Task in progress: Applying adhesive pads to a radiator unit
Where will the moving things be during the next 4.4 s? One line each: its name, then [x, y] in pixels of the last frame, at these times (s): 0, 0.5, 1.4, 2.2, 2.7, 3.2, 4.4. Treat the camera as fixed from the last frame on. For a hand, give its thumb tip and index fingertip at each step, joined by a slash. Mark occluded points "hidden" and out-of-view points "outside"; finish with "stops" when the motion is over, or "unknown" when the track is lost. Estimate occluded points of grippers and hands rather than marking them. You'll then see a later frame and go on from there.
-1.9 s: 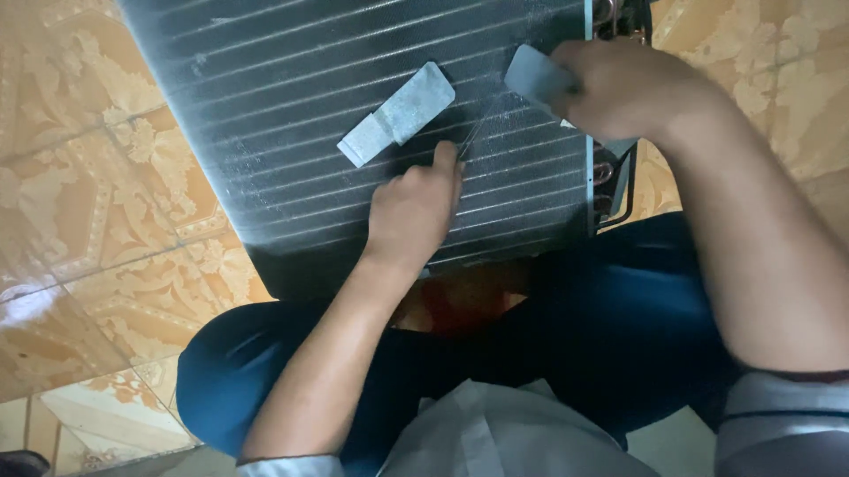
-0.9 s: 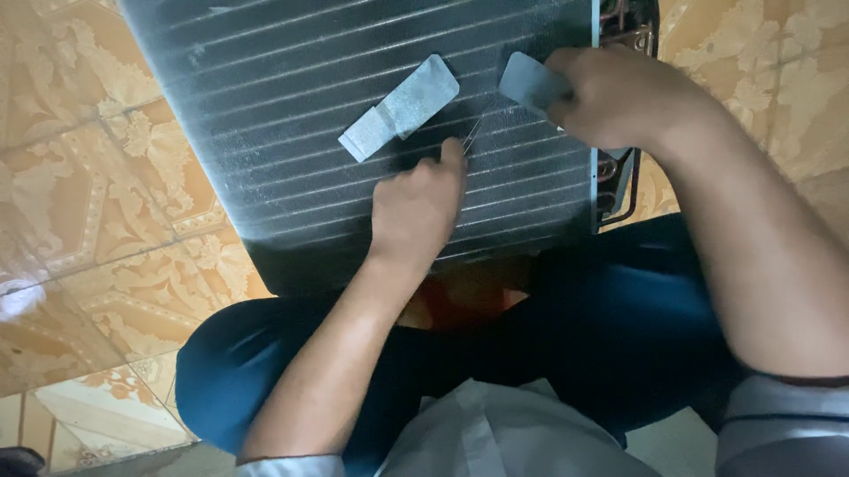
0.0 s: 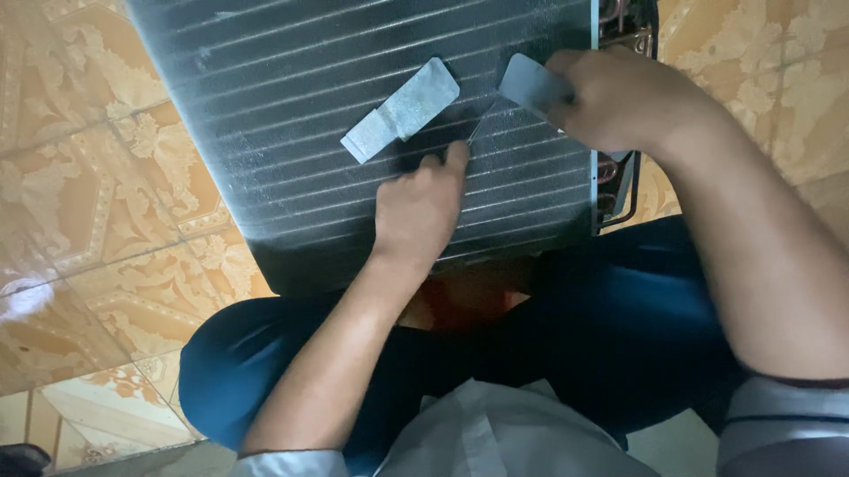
thin metal tweezers: [471, 138] [467, 139] [469, 132] hidden hidden hidden [364, 111]
left hand: [439, 176]/[448, 155] [430, 181]/[441, 155] [427, 173]/[438, 143] [403, 214]/[406, 177] unknown
right hand: [560, 111]/[557, 80] [567, 112]/[558, 81] [566, 115]/[558, 84] [591, 114]/[587, 87] [559, 107]/[553, 81] [549, 110]/[541, 84] [560, 109]/[554, 97]

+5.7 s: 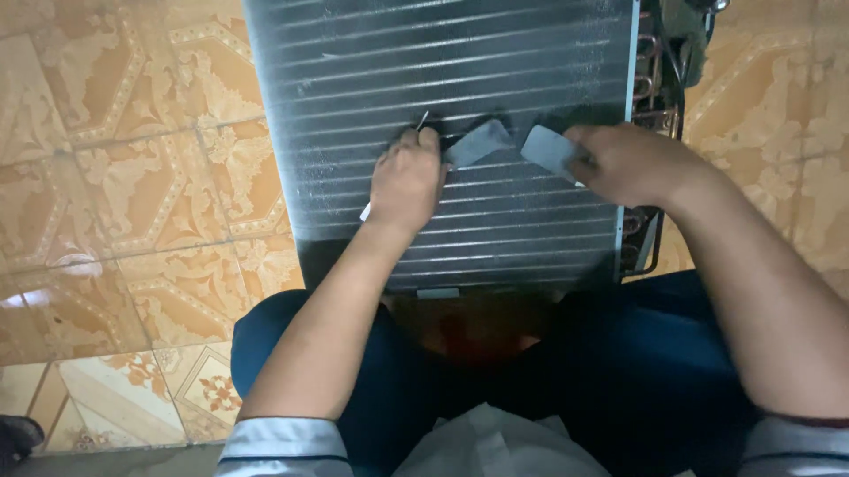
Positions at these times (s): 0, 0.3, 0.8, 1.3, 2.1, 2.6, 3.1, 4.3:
metal scraper with white tape band: [561, 158] [561, 162] [566, 169] [553, 172] [546, 173] [549, 174] [544, 175] [556, 172]
gray metal scraper: [471, 147] [474, 172] [486, 188] [492, 175] [491, 176] [496, 178] [497, 181] [470, 162]
thin metal tweezers: [414, 135] [410, 159] stops
left hand: [439, 165]/[426, 146] [453, 194]/[447, 188] [477, 207]/[481, 185] [481, 199]/[487, 167] [481, 195]/[483, 170] [488, 189]/[493, 184] [485, 199]/[494, 186] [458, 180]/[460, 151]
right hand: [577, 169]/[570, 151] [583, 169]/[566, 158] [584, 174]/[572, 168] [577, 180]/[567, 169] [564, 170]/[571, 184] [559, 177]/[575, 201] [557, 181]/[561, 194] [568, 173]/[564, 158]

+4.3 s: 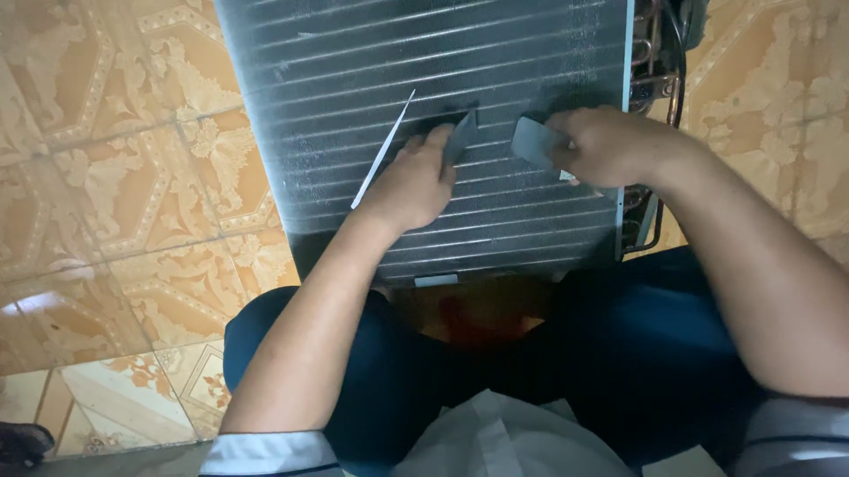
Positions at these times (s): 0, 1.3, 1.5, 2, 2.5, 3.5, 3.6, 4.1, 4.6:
metal scraper with white tape band: [548, 148] [548, 147] [549, 148] [553, 144] [558, 142] [555, 126] [555, 120] [548, 102] [602, 50]
gray metal scraper: [456, 143] [457, 154] [456, 152] [447, 150] [364, 48] [472, 199] [476, 198] [471, 202] [459, 208]
left hand: [445, 163]/[447, 132] [437, 172]/[451, 144] [438, 175]/[448, 148] [418, 170]/[438, 136] [358, 81]/[352, 40] [452, 200]/[453, 197] [454, 200]/[454, 193] [451, 184]/[453, 176] [256, 82]/[335, 22]
right hand: [559, 149]/[556, 133] [561, 148]/[554, 132] [562, 150]/[556, 132] [566, 151]/[560, 132] [568, 145]/[559, 130] [569, 130]/[575, 108] [571, 125]/[571, 106] [568, 108]/[568, 84] [614, 34]/outside

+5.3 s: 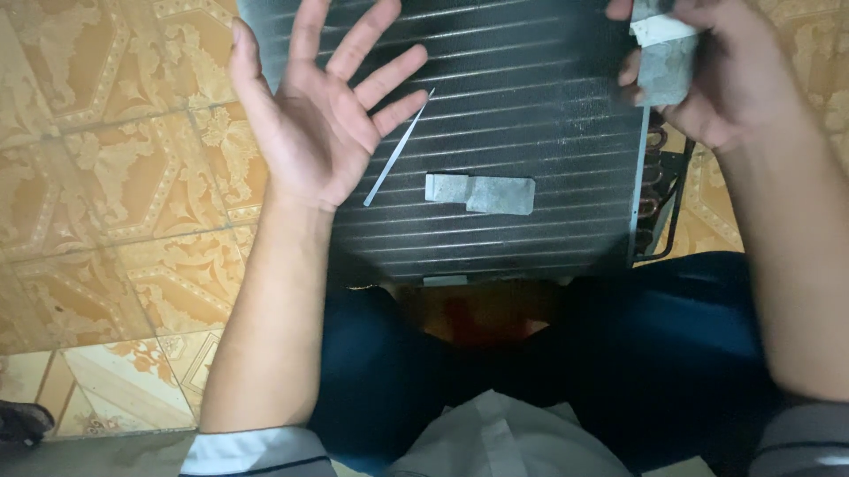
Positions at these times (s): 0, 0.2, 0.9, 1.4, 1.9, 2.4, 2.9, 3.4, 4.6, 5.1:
metal scraper with white tape band: [665, 32] [667, 31] [669, 26] [663, 32] [637, 46] [631, 49] stops
left hand: [232, 44]/outside [241, 46]/outside [287, 54]/[384, 6] [303, 50]/[392, 7] [337, 53]/[428, 31] [341, 53]/[435, 32] [348, 54]/[437, 35] [352, 49]/[440, 36] [356, 54]/[434, 51] [367, 49]/[443, 51]
right hand: [690, 12]/outside [680, 22]/outside [634, 45]/outside [628, 56]/[605, 7] [608, 79]/[580, 27] [601, 80]/[573, 37] [601, 85]/[571, 39] [589, 99]/[569, 45] [602, 107]/[576, 46] [600, 107]/[575, 46]

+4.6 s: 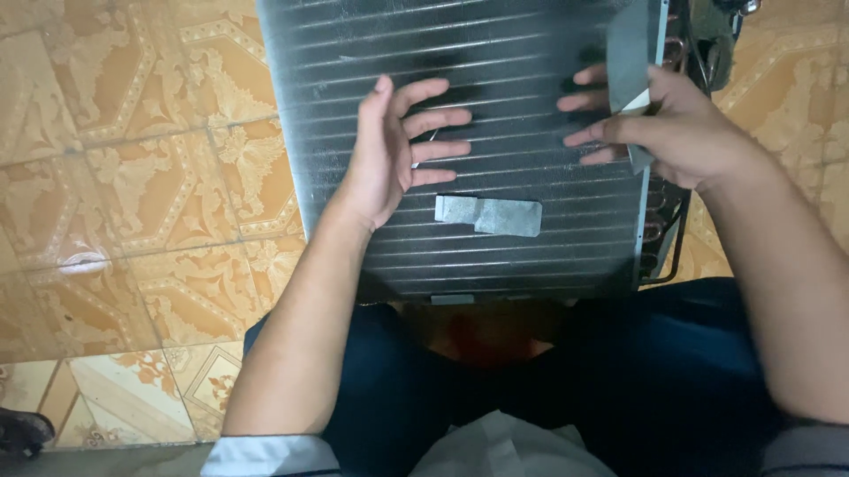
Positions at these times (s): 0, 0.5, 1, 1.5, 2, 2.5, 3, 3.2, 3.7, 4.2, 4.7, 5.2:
metal scraper with white tape band: [630, 85] [627, 86] [648, 78] [653, 80] [652, 65] [608, 78] [563, 126] [560, 121] [555, 120] [550, 123] [547, 125] [575, 113]
gray metal scraper: [488, 215] [488, 215] [488, 215] [488, 215] [492, 207] [487, 222] [488, 148] [483, 130] [487, 134] [489, 137] [491, 140] [483, 137]
left hand: [378, 87]/[447, 83] [387, 83]/[455, 82] [383, 104]/[458, 78] [481, 177]/[480, 139] [462, 212]/[473, 173] [463, 224]/[462, 217] [471, 165]/[465, 170] [475, 160]/[473, 125] [476, 162]/[480, 121] [483, 168]/[473, 117] [487, 165]/[480, 121] [471, 163]/[476, 120]
right hand: [603, 136]/[578, 80] [602, 137]/[577, 80] [619, 133]/[592, 65] [617, 131]/[600, 63] [619, 125]/[606, 61] [590, 115]/[589, 96] [588, 147]/[581, 134] [581, 142]/[577, 125] [571, 144]/[569, 129] [568, 146]/[564, 129] [561, 148]/[560, 123] [604, 139]/[593, 107]

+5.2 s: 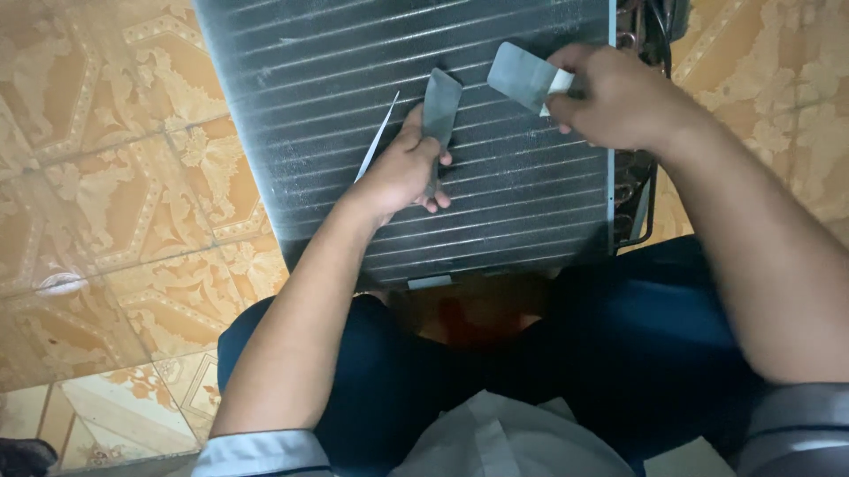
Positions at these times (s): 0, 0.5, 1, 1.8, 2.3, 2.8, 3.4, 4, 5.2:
metal scraper with white tape band: [533, 81] [527, 88] hidden hidden hidden [501, 290] [502, 290] [517, 283] [586, 105]
gray metal scraper: [439, 117] [442, 115] [389, 189] [501, 243] [473, 225] [422, 210] [428, 211] [432, 212] [502, 129]
left hand: [431, 145]/[434, 99] [434, 157]/[439, 111] [387, 247]/[377, 197] [504, 246]/[516, 258] [473, 233]/[495, 255] [424, 212]/[463, 237] [432, 214]/[475, 215] [435, 219]/[476, 215] [486, 157]/[498, 125]
right hand: [565, 106]/[551, 73] [558, 118]/[552, 79] [474, 345]/[473, 327] [468, 336]/[466, 326] [458, 319]/[462, 309] [480, 287]/[478, 289] [476, 296]/[482, 304] [495, 290]/[490, 290] [599, 129]/[611, 106]

